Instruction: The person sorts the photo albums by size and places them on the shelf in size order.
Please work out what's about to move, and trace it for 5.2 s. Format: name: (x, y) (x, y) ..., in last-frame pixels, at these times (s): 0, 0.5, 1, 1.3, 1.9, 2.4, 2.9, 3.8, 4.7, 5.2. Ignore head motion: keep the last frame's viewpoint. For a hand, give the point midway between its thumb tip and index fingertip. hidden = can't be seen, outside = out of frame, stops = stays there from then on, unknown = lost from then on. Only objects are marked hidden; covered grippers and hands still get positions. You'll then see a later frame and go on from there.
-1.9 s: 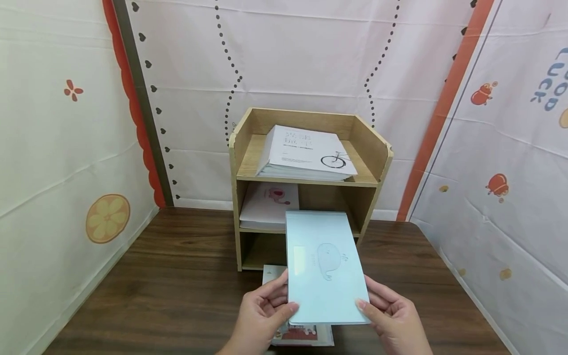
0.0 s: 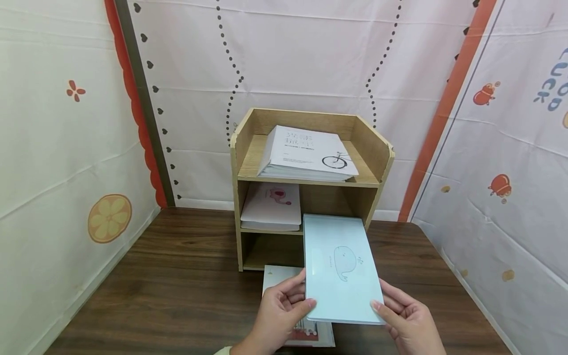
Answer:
stack of light blue whale photo albums: (340, 266) (340, 265) (340, 262) (339, 261) (339, 259) (338, 256) (337, 253) (337, 250) stops
left hand: (309, 286) (308, 284) (307, 282) (308, 280) (307, 276) (307, 272) (306, 269) (307, 266) (307, 262) (307, 261)
right hand: (371, 294) (370, 291) (367, 289) (369, 287) (368, 285) (367, 281) (366, 277) (366, 274) (368, 268) (368, 267)

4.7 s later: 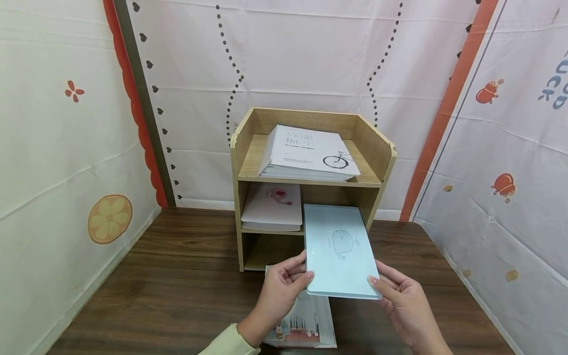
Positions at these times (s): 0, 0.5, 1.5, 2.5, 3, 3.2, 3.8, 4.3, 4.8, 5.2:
stack of light blue whale photo albums: (338, 248) (337, 248) (337, 245) (337, 243) (336, 241) (336, 241) (336, 239) (335, 237) stops
left hand: (308, 263) (308, 261) (308, 259) (308, 256) (307, 254) (306, 254) (306, 250) (305, 248) stops
right hand: (369, 269) (369, 268) (368, 265) (366, 262) (365, 260) (365, 259) (365, 255) (363, 254) stops

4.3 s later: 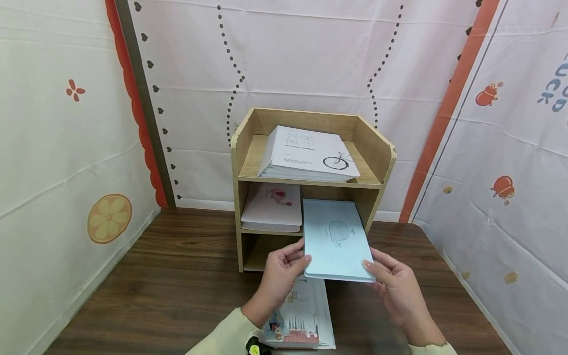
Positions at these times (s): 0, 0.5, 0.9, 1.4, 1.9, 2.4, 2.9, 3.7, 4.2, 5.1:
stack of light blue whale photo albums: (335, 238) (334, 236) (333, 234) (334, 233) (333, 230) (333, 230) (334, 231) (334, 228) (334, 227) (333, 224)

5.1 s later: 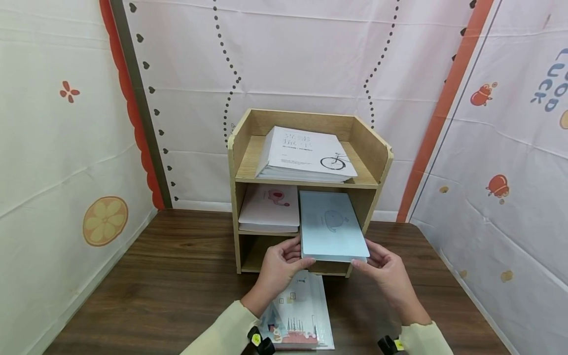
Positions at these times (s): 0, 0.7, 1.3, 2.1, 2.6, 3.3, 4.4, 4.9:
stack of light blue whale photo albums: (331, 224) (330, 222) (329, 219) (329, 217) (329, 216) (329, 214) stops

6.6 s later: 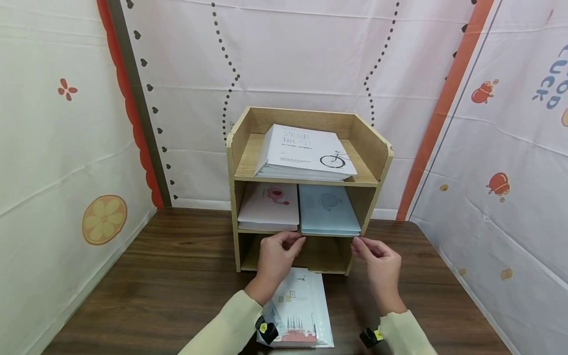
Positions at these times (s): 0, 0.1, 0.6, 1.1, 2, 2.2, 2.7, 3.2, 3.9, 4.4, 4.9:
stack of small photo albums with tent illustration: (296, 306) (296, 306) (296, 306) (296, 306) (296, 306) (296, 306) (294, 304) (295, 304) (297, 303) (295, 298) (292, 292)
left hand: (301, 239) (300, 241) (289, 249) (278, 263) (257, 289) (256, 296) (259, 308) (265, 308) (268, 311) (264, 308) (261, 307)
right hand: (354, 240) (352, 242) (335, 255) (331, 269) (329, 298) (329, 300) (327, 302) (328, 301) (326, 308) (322, 302) (317, 308)

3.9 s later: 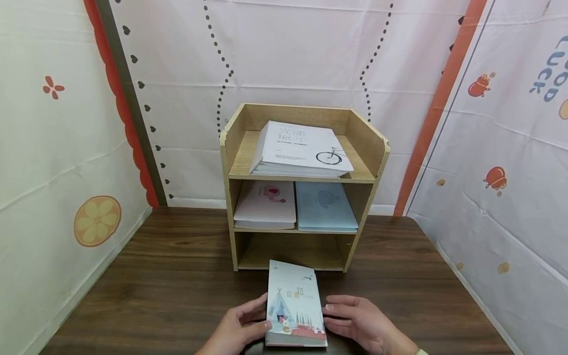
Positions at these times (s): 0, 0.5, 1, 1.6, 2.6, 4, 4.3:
stack of small photo albums with tent illustration: (295, 303) (293, 297) (289, 292) (291, 288) (293, 284) (291, 276) (292, 274)
left hand: (266, 311) (261, 308) (258, 307) (261, 304) (266, 300) (266, 292) (266, 290)
right hand: (324, 306) (320, 300) (315, 307) (315, 305) (314, 303) (312, 297) (312, 295)

